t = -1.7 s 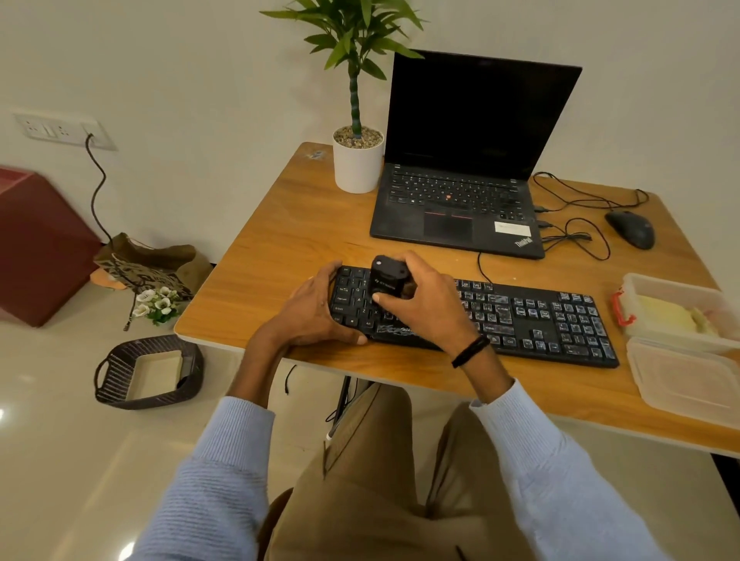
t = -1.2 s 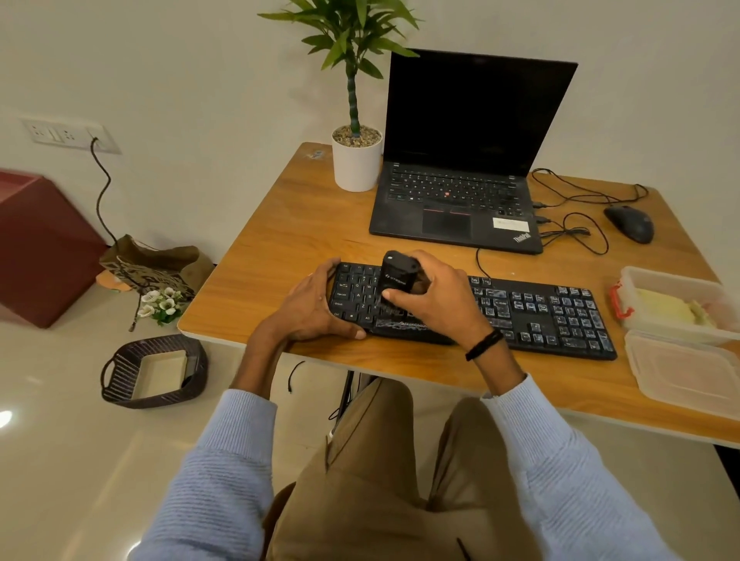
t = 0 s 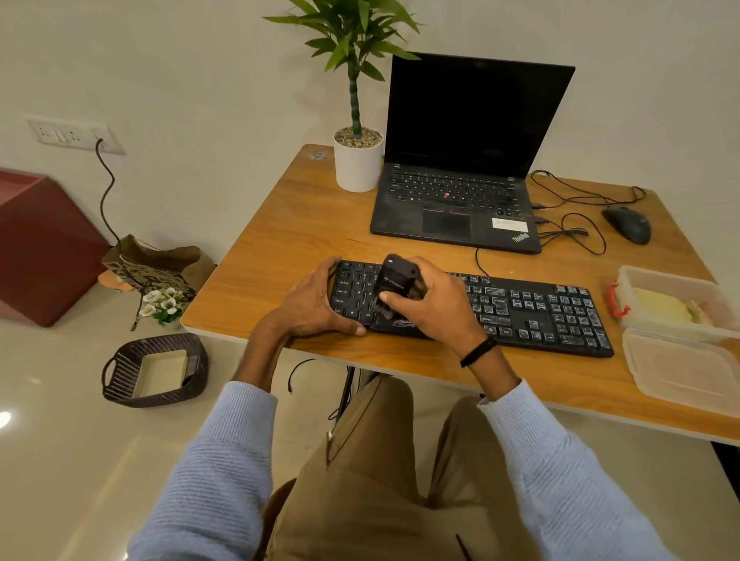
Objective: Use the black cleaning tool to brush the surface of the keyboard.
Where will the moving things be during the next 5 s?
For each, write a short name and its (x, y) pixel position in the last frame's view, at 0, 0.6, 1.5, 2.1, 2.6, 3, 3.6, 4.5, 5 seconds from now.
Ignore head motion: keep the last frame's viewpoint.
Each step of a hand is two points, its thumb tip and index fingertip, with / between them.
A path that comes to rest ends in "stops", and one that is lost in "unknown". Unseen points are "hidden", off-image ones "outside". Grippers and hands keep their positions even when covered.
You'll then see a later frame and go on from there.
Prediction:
black cleaning brush: (395, 283) (386, 291) (377, 295) (381, 265) (366, 260) (372, 240) (387, 234) (418, 238) (410, 249)
left hand: (365, 333)/(341, 258) (365, 333)/(340, 258) (364, 333)/(342, 259) (365, 333)/(340, 258) (364, 332)/(341, 258) (365, 333)/(340, 258) (365, 333)/(339, 255) (367, 333)/(339, 256) (378, 338)/(362, 250)
right hand: (382, 299)/(391, 270) (378, 303)/(389, 274) (372, 308)/(378, 277) (374, 277)/(382, 250) (359, 274)/(366, 249) (361, 250)/(372, 229) (376, 243)/(387, 227) (406, 243)/(418, 230) (397, 263)/(411, 234)

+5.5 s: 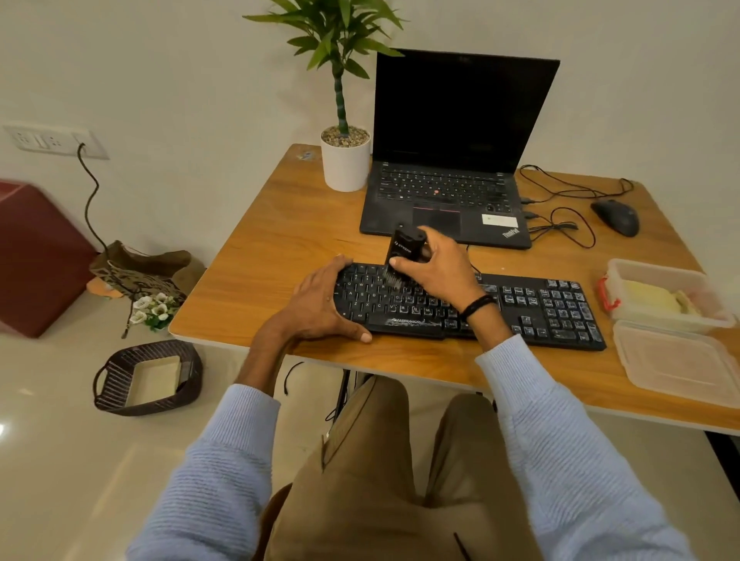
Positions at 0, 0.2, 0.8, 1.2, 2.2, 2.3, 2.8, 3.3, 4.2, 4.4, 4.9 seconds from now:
black cleaning brush: (405, 251) (394, 264) (400, 271) (394, 292) (415, 281) (397, 302) (424, 277) (411, 287) (416, 294) (437, 279) (437, 261)
left hand: (370, 337)/(351, 256) (370, 335)/(351, 256) (372, 333)/(350, 258) (371, 333)/(350, 260) (372, 333)/(349, 260) (371, 333)/(349, 260) (372, 333)/(348, 260) (372, 333)/(349, 258) (372, 332)/(348, 260) (374, 334)/(348, 258) (401, 326)/(337, 254)
right hand: (393, 263)/(404, 236) (386, 276)/(393, 247) (389, 287)/(397, 259) (384, 306)/(390, 275) (399, 297)/(408, 266) (389, 315)/(393, 282) (410, 287)/(420, 258) (400, 304)/(407, 271) (407, 308)/(411, 277) (423, 293)/(431, 265) (422, 273)/(432, 246)

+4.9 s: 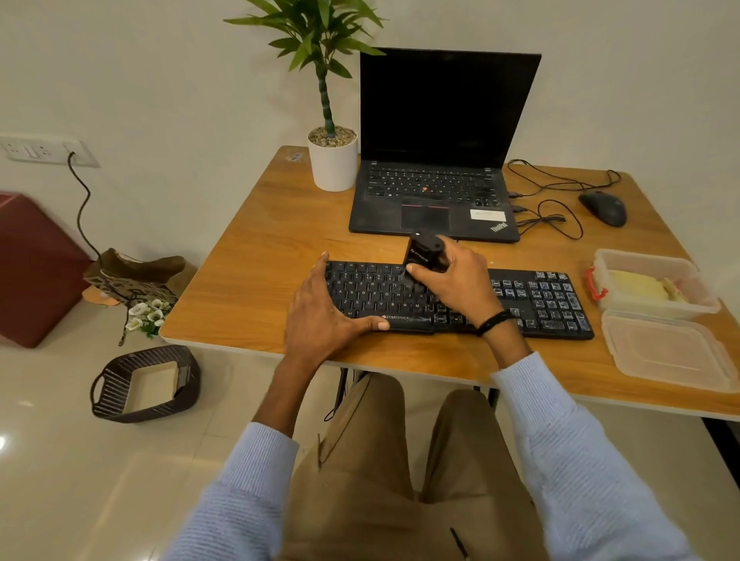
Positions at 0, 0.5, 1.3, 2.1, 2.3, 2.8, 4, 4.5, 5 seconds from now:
black cleaning brush: (423, 257) (412, 254) (395, 264) (401, 255) (410, 240) (401, 230) (400, 281) (419, 296) (421, 294)
right hand: (409, 269)/(418, 242) (401, 264)/(410, 236) (388, 278)/(394, 253) (394, 265)/(402, 243) (395, 249)/(407, 228) (383, 239)/(395, 223) (394, 294)/(399, 266) (411, 308)/(418, 281) (414, 308)/(421, 279)

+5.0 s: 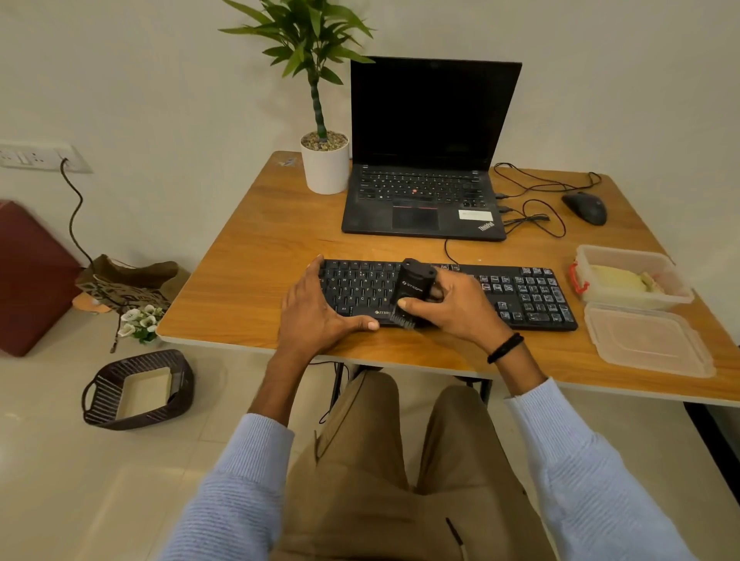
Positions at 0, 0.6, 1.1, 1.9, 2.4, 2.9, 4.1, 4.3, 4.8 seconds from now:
black cleaning brush: (412, 288) (415, 275) (438, 271) (406, 271) (406, 270) (407, 258) (389, 242) (385, 251) (420, 253)
left hand: (381, 320)/(319, 257) (380, 322)/(319, 257) (346, 281)/(311, 254) (346, 283)/(315, 258) (382, 315)/(324, 261) stops
right hand: (405, 301)/(411, 274) (403, 288)/(411, 267) (422, 278)/(441, 262) (389, 276)/(403, 269) (398, 280)/(407, 252) (397, 271)/(405, 244) (379, 251)/(388, 231) (379, 262)/(386, 243) (408, 266)/(417, 245)

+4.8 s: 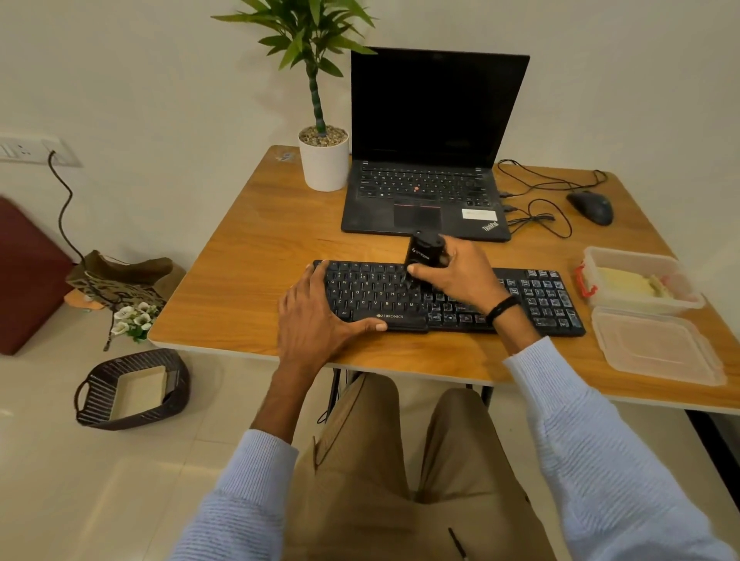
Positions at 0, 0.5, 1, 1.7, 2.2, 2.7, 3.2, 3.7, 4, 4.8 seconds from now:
black cleaning brush: (423, 256) (432, 270) (443, 266) (444, 287) (447, 292) (482, 265) (445, 286) (439, 265) (446, 251) (448, 242)
left hand: (383, 319)/(321, 261) (384, 320)/(322, 262) (385, 319)/(322, 262) (385, 319)/(323, 261) (386, 320)/(324, 262) (386, 320)/(324, 261) (418, 333)/(372, 267) (414, 328)/(365, 274) (413, 325)/(365, 274) (412, 322)/(364, 273)
right hand: (411, 269)/(420, 247) (419, 283)/(429, 259) (430, 276)/(439, 254) (429, 292)/(441, 276) (432, 294)/(447, 289) (463, 267)/(476, 268) (430, 290)/(450, 246) (425, 273)/(441, 229) (431, 262)/(449, 217) (433, 252)/(445, 225)

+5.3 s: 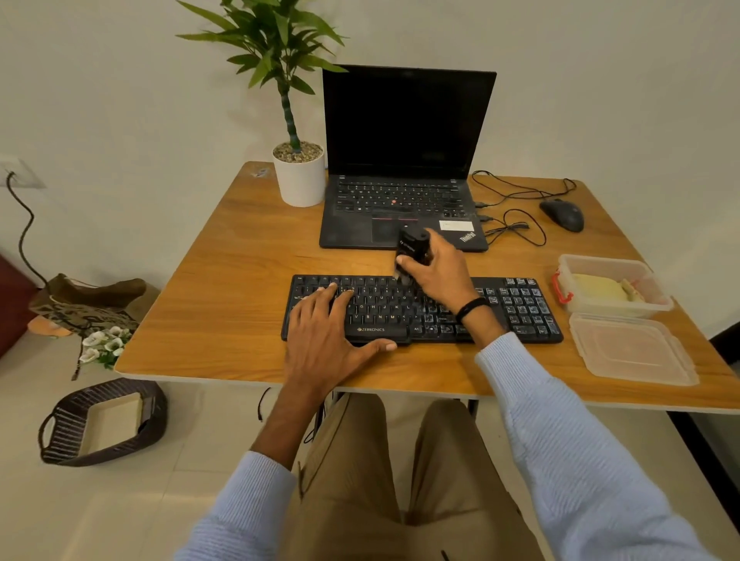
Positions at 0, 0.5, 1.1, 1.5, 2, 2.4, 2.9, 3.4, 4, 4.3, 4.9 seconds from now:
black cleaning brush: (412, 249) (411, 252) (410, 249) (415, 246) (419, 255) (436, 247) (427, 276) (428, 297) (435, 299) (427, 303) (469, 278)
right hand: (398, 259)/(408, 236) (401, 261)/(411, 239) (402, 261)/(408, 229) (408, 261)/(412, 229) (414, 270)/(416, 241) (430, 261)/(436, 228) (419, 292)/(425, 260) (419, 309)/(429, 276) (424, 307)/(436, 277) (417, 312)/(429, 283) (454, 283)/(485, 247)

